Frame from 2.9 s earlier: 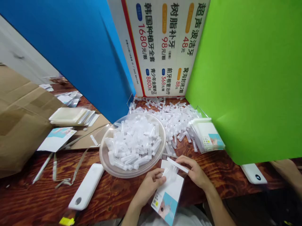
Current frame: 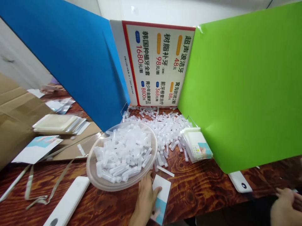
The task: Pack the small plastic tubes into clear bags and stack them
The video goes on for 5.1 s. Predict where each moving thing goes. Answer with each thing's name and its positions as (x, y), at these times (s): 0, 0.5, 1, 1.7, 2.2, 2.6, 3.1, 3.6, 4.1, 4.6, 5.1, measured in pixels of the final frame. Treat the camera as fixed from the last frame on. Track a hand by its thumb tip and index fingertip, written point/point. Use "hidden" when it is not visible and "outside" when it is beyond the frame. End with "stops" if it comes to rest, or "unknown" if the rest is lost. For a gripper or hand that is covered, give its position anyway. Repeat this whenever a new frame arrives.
clear bag with printed card: (160, 196) (156, 198) (163, 204) (155, 204) (149, 209) (135, 218) (132, 221) (145, 216) (163, 203) (178, 207) (271, 208)
left hand: (158, 186)/(154, 172) (159, 187)/(154, 181) (166, 195)/(164, 184) (157, 189)/(158, 182) (152, 196)/(155, 185) (138, 202)/(145, 186) (135, 204)/(138, 184) (147, 206)/(153, 183) (168, 190)/(164, 176) (183, 197)/(178, 177) (186, 192)/(185, 177)
right hand: (287, 187)/(288, 181) (183, 161)/(183, 154) (175, 167)/(176, 160) (165, 161)/(164, 159) (161, 168)/(160, 164) (146, 184)/(146, 191) (138, 159)/(135, 155) (160, 162)/(165, 161) (179, 168)/(167, 180) (182, 186)/(174, 180) (284, 197)/(281, 197)

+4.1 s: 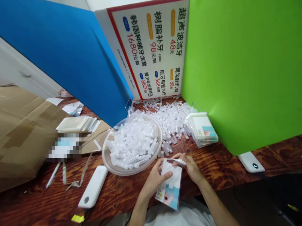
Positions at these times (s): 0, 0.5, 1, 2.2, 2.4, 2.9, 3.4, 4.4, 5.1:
clear bag with printed card: (170, 184) (183, 187) (283, 186) hidden hidden hidden hidden hidden hidden
clear bag with printed card: (204, 128) (204, 128) (204, 128) (205, 130) (204, 129) (172, 176) (156, 189) (163, 188) (160, 190)
left hand: (173, 173)/(170, 162) (189, 179)/(184, 162) (192, 174)/(190, 161) (177, 160)/(181, 159) (175, 160)/(179, 159) (165, 169)/(165, 165) (149, 186)/(150, 179) (157, 175)/(159, 170) (155, 185)/(160, 172)
right hand: (183, 153)/(173, 165) (187, 169)/(180, 165) (300, 175)/(297, 176) (202, 145)/(201, 141) (205, 144)/(202, 142) (180, 151)/(178, 152) (171, 155)/(166, 149) (173, 165)/(170, 163) (164, 173)/(163, 170)

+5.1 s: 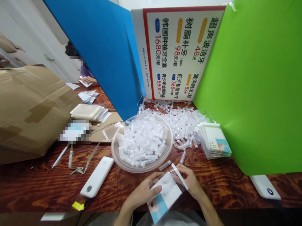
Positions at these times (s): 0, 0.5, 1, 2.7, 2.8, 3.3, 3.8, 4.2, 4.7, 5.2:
clear bag with printed card: (165, 194) (155, 195) (158, 194) hidden hidden hidden hidden hidden hidden hidden
clear bag with printed card: (217, 139) (217, 139) (217, 139) (217, 139) (217, 139) (215, 142) (174, 178) (177, 188) (179, 190) (168, 190)
left hand: (162, 188)/(166, 175) (156, 197)/(157, 176) (158, 193)/(158, 175) (177, 164)/(176, 169) (175, 164)/(175, 176) (172, 161)/(180, 166) (174, 176)/(174, 169) (177, 186)/(177, 171) (182, 182)/(182, 174) (166, 182)/(169, 171)
right hand: (172, 178)/(170, 174) (158, 163)/(159, 169) (157, 145)/(158, 140) (295, 188)/(293, 180) (257, 170)/(254, 164) (209, 159)/(205, 155) (186, 148)/(180, 145) (183, 154)/(184, 149) (186, 161)/(184, 162) (178, 159)/(178, 154)

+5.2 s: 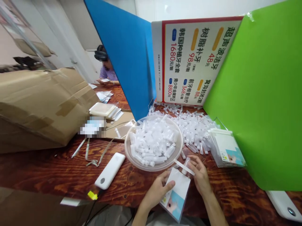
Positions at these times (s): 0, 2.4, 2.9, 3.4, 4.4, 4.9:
clear bag with printed card: (228, 148) (228, 147) (227, 147) (221, 154) (175, 198) (177, 194)
right hand: (187, 162)/(187, 157) (237, 167)/(234, 163) (234, 163)/(230, 157) (233, 171)/(229, 163) (183, 168)/(182, 160) (184, 154)/(183, 154)

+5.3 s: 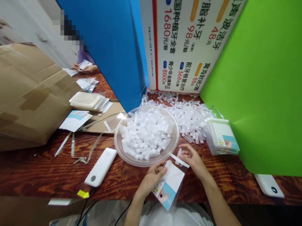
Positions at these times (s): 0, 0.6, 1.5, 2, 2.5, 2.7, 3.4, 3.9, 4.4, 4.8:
clear bag with printed card: (169, 183) (165, 182) (176, 183) (251, 216) hidden hidden hidden hidden hidden hidden
clear bag with printed card: (223, 136) (223, 136) (223, 136) (223, 136) (223, 136) (221, 135) (191, 154) (171, 171) (172, 172) (175, 183)
left hand: (167, 168)/(168, 163) (162, 168)/(166, 170) (175, 168)/(173, 162) (202, 178)/(199, 169) (193, 168)/(189, 172) (188, 167)/(188, 174) (187, 151)/(191, 154) (172, 167)/(168, 173) (175, 168)/(171, 172) (177, 177)/(172, 180)
right hand: (177, 155)/(177, 148) (164, 145)/(161, 145) (190, 168)/(188, 170) (260, 198)/(255, 195) unknown

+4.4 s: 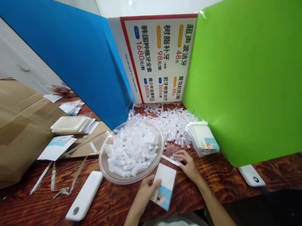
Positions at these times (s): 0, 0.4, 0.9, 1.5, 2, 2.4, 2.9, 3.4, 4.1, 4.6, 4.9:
clear bag with printed card: (164, 184) (167, 196) (164, 200) (154, 207) (157, 205) (167, 194) (221, 197) hidden hidden hidden hidden
clear bag with printed card: (204, 137) (204, 137) (204, 137) (204, 137) (204, 137) (204, 137) (204, 137) (204, 137) (175, 164) (170, 181) (174, 192)
left hand: (163, 179)/(162, 184) (166, 188)/(163, 193) (169, 191)/(171, 182) (155, 195)/(153, 174) (154, 189)/(153, 179) (165, 175)/(163, 171) (187, 174)/(182, 160) (178, 166)/(179, 171) (172, 159)/(176, 161) (168, 176)/(171, 178) (173, 181)/(175, 182)
right hand: (177, 160)/(173, 158) (178, 172)/(175, 172) (167, 177)/(163, 173) (140, 168)/(137, 169) (160, 159)/(162, 154) (172, 161)/(170, 173) (217, 175)/(215, 178) (272, 162)/(267, 153) (180, 175)/(174, 175) (185, 144)/(180, 141) (180, 161)/(181, 155)

